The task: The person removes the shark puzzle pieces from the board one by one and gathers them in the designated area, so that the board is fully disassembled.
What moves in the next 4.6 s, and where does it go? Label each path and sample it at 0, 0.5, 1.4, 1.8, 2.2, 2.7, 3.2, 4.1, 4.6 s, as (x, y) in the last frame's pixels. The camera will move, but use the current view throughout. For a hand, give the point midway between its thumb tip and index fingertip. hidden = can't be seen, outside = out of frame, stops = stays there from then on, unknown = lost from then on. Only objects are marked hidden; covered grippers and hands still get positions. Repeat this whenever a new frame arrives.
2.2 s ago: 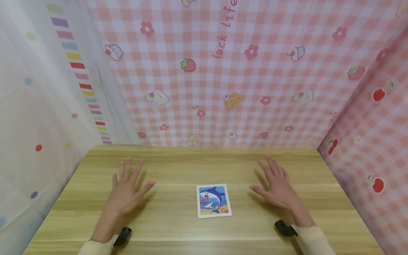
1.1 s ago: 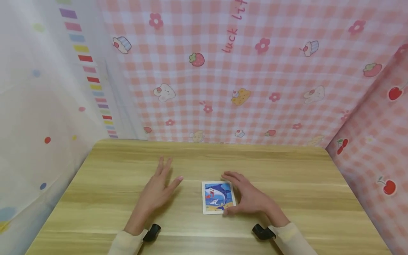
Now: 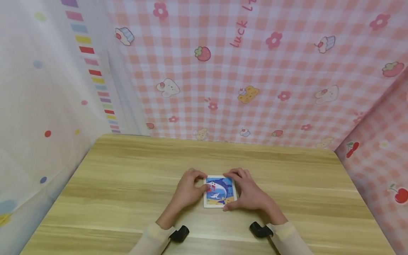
light blue and white corner puzzle piece: (211, 183) (211, 183) (211, 183) (211, 183) (211, 182) (210, 182) (211, 183) (172, 173) (162, 175)
left hand: (207, 179) (207, 181) (207, 179) (207, 179) (208, 180) (208, 180) (207, 178) (172, 167) (162, 168)

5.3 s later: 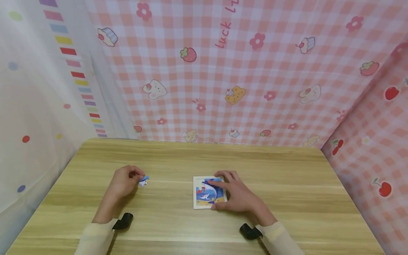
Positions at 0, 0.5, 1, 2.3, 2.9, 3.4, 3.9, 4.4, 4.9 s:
dark blue shark-fin puzzle piece: (209, 182) (209, 182) (209, 182) (209, 182) (209, 182) (210, 182) (210, 182) (207, 180) (197, 178)
left hand: (144, 173) (145, 174) (145, 172) (201, 177) (204, 181) (204, 181) (204, 180) (202, 177) (192, 176)
right hand: (208, 190) (208, 191) (208, 191) (210, 183) stops

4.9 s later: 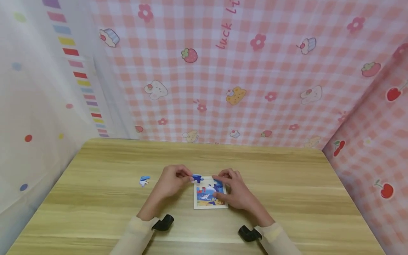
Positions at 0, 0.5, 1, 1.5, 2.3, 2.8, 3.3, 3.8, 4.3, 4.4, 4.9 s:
dark blue shark-fin puzzle piece: (197, 178) (178, 178) (164, 178) (159, 180) stops
left hand: (192, 176) (174, 173) (161, 173) (156, 174) (153, 176) (153, 175) (154, 175) (157, 170) (185, 177) (191, 177) (212, 181)

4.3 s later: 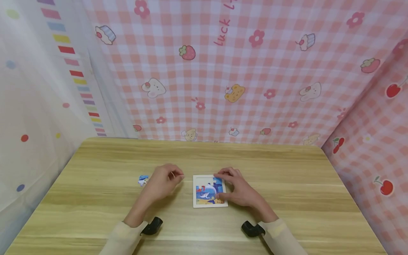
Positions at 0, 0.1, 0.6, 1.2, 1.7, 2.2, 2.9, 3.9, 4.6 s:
sky blue corner puzzle piece: (218, 181) (218, 181) (218, 181) (218, 181) (218, 180) (218, 180) (209, 179) (176, 176) (169, 180)
left hand: (184, 175) (190, 176) (211, 179) (213, 181) (214, 177) (214, 178) (206, 177) (175, 174) (166, 177)

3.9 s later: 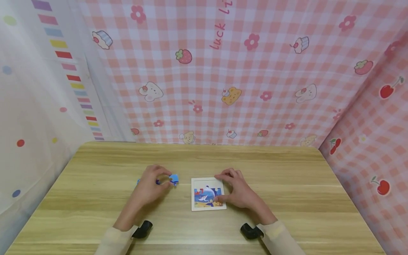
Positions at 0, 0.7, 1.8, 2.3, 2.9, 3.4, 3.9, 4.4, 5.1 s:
sky blue corner puzzle piece: (174, 179) (167, 183) stops
red and blue puzzle piece: (199, 193) (199, 193) (199, 193) (199, 193) (199, 193) (199, 194) (198, 194) (195, 193) (162, 189)
left hand: (173, 177) (164, 180) (175, 178) (192, 185) (195, 189) (195, 190) (195, 190) (191, 188) (159, 185)
right hand: (213, 185) (213, 184) (212, 185) (207, 190) stops

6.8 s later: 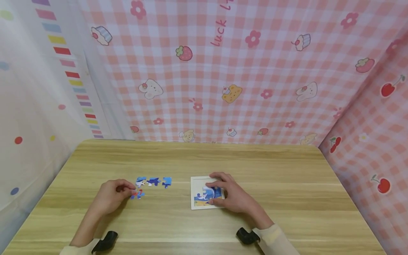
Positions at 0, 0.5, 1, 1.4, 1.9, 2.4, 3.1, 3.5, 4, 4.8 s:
white and blue shark-belly puzzle piece: (208, 192) (208, 192) (208, 192) (208, 192) (208, 192) (208, 192) (206, 190) (187, 190) (163, 192) (150, 192)
left hand: (136, 187) (151, 181) (192, 185) (201, 183) (204, 185) (206, 185) (202, 183) (186, 184) (163, 186) (152, 187)

